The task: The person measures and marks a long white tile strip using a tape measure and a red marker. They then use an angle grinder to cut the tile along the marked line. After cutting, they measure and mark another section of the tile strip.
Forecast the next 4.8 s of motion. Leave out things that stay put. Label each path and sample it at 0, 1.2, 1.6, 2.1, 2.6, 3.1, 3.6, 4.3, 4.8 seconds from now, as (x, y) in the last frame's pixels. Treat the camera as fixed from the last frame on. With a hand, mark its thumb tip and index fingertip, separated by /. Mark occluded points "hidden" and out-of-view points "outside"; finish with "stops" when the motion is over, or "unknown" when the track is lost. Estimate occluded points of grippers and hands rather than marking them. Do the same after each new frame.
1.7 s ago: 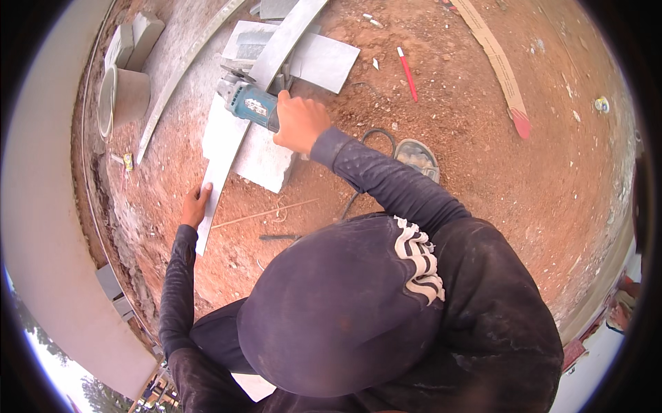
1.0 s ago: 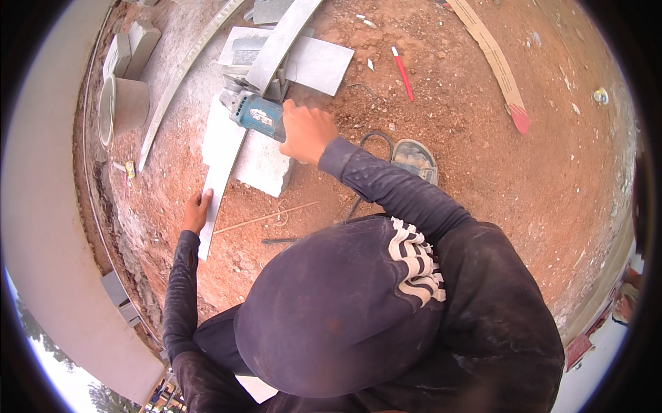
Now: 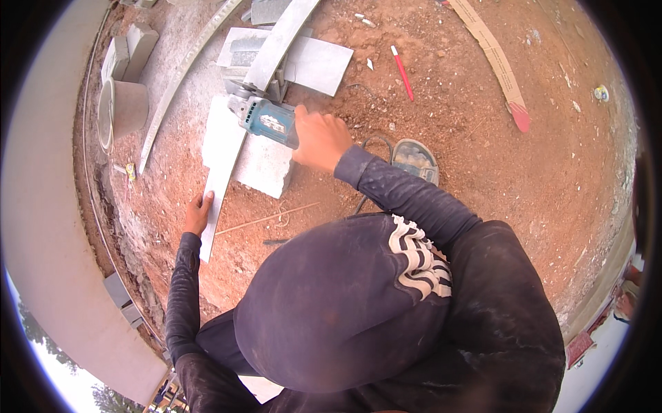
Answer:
teal angle grinder: (269, 120) (255, 114) (268, 120) (252, 113) (253, 113) (271, 120) (252, 112) (264, 118) (254, 119)
right hand: (308, 143)/(307, 124) (294, 135)/(293, 118) (302, 146)/(307, 122) (289, 134)/(287, 117) (286, 136)/(288, 117) (303, 147)/(309, 124) (289, 133)/(286, 116) (294, 144)/(298, 121) (285, 143)/(287, 119)

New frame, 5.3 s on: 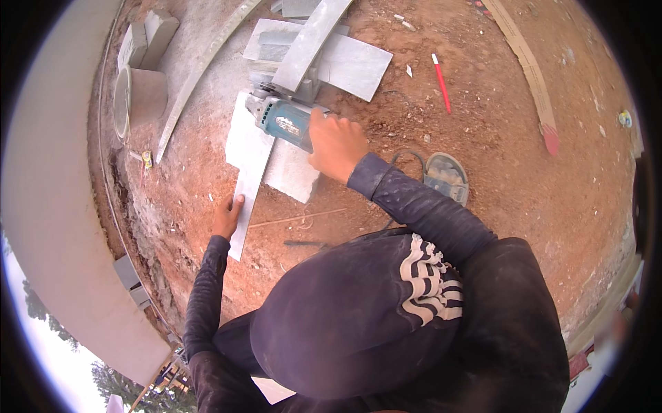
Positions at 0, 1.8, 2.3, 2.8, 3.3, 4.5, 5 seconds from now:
teal angle grinder: (287, 121) (360, 65) (358, 71) (289, 101) (260, 119) stops
long white tile strip: (253, 167) (244, 168) (240, 181) (252, 168) (255, 169) stops
left hand: (241, 196)/(240, 203) (259, 178)/(253, 181) (384, 107)/(318, 80) (234, 168)/(225, 175) (234, 191)/(238, 199) (236, 196)/(240, 202) (236, 195)/(242, 206)
right hand: (320, 149)/(324, 123) (364, 121)/(378, 89) (376, 107)/(381, 92) (320, 137)/(328, 96) (302, 137)/(300, 117) stops

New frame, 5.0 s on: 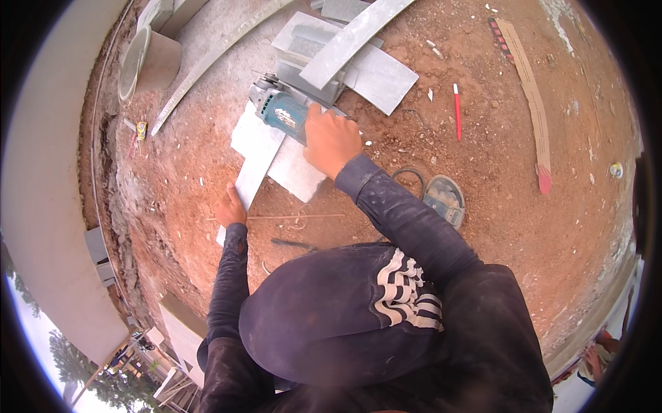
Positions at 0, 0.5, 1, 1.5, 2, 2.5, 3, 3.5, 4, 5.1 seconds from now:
teal angle grinder: (284, 113) (298, 122) (303, 122) (328, 114) (361, 108) (410, 88) (513, 79) (501, 80) (495, 88) (483, 91)
long white tile strip: (255, 165) (258, 166) (258, 163) (261, 151) (255, 164) (255, 164) (255, 164) (254, 164) (251, 173) (263, 164)
left hand: (231, 184)/(233, 196) (232, 184)/(234, 197) (233, 182)/(236, 194) (248, 166)/(242, 174) (430, 113)/(363, 82) (438, 108)/(404, 85) (267, 110)/(263, 111) (287, 118)/(259, 114) (291, 124)/(259, 112) (257, 193)/(263, 187)
right hand: (317, 139)/(320, 120) (330, 151)/(336, 131) (332, 155)/(341, 130) (361, 147)/(382, 115) (401, 121)/(417, 106) (427, 113)/(446, 92) (496, 106)/(526, 100) (504, 111)/(522, 92) (505, 106)/(519, 89) (520, 99)/(531, 88)

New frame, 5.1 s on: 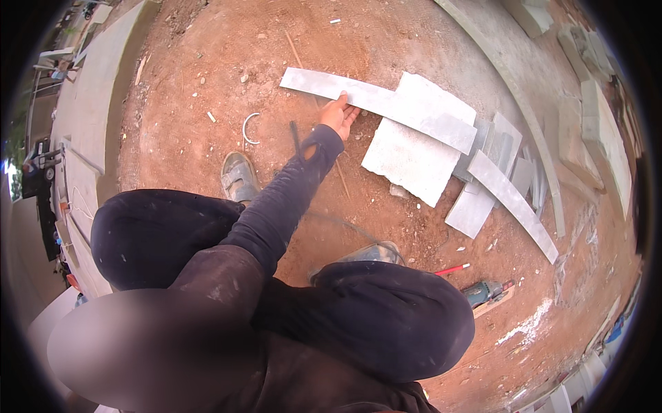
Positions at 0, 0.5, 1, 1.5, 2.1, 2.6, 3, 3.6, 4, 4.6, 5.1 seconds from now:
long white tile strip: (383, 102) (377, 109) (430, 149) (419, 155) (430, 137) stops
dark tape measure with strap: (291, 179) (291, 179) (291, 179) (291, 179) (298, 181) (404, 158) (463, 172) (533, 51) (496, 32) (439, 31) (421, 37)
left hand: (344, 94)/(348, 96) (371, 89)/(372, 84) (438, 119)/(435, 115) (416, 95)/(411, 87) (287, 196)/(293, 168) (388, 145)/(381, 142) (466, 159)/(440, 133) (569, 23)/(568, 41) (510, 50)/(512, 41) (451, 36)/(446, 40) (436, 51)/(422, 47)
right hand: (463, 310)/(472, 317) (460, 283)/(466, 282) (401, 215)/(399, 205) (400, 214)/(402, 205) (355, 207)/(359, 196) (379, 173)/(401, 143) (440, 167)/(465, 147) (590, 59)/(564, 38) (520, 47)/(510, 51) (492, 62)/(491, 72) (474, 73)/(470, 80)

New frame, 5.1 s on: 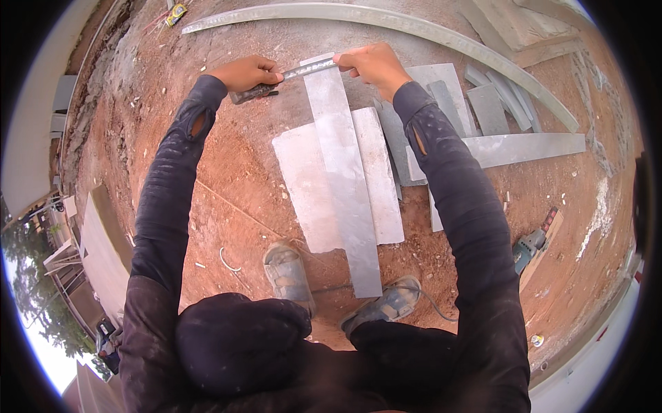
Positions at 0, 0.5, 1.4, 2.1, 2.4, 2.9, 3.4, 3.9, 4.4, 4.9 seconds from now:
dark tape measure with strap: (250, 92) (259, 88) (259, 77) (266, 82) stops
red marker with white end: hidden hidden (476, 259) (470, 184) (347, 23) (333, 24) (328, 26) stops
left hand: (282, 78)/(271, 86) (301, 72)/(286, 80) (293, 59)/(284, 68) (306, 67)/(297, 76) (311, 68)/(304, 77) stops
right hand: (333, 59)/(340, 66) (331, 58)/(333, 65) (470, 257)/(482, 265) (467, 173)/(456, 164) (339, 37)/(334, 37) (323, 39)/(323, 42) (317, 43)/(322, 44) stops

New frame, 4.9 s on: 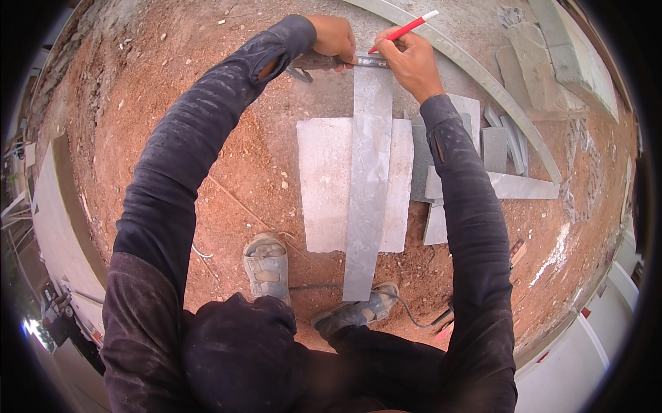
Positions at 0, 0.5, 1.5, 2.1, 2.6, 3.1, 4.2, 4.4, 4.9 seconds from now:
dark tape measure with strap: (317, 62) (317, 63) (310, 286) (320, 284) (324, 266) stops
red marker with white end: (403, 31) (455, 50) (417, 290) (392, 294) (402, 273) (401, 276) (386, 292) stops
left hand: (355, 62)/(343, 67) (355, 62)/(338, 66) (330, 289)/(328, 284) (340, 286)/(334, 283) (343, 268)/(337, 269) stops
right hand: (380, 41)/(377, 42) (428, 44)/(422, 39) (399, 283)/(400, 273) (372, 291)/(372, 281) (379, 269)/(382, 261) (379, 270)/(382, 262) (366, 283)/(368, 279) stops

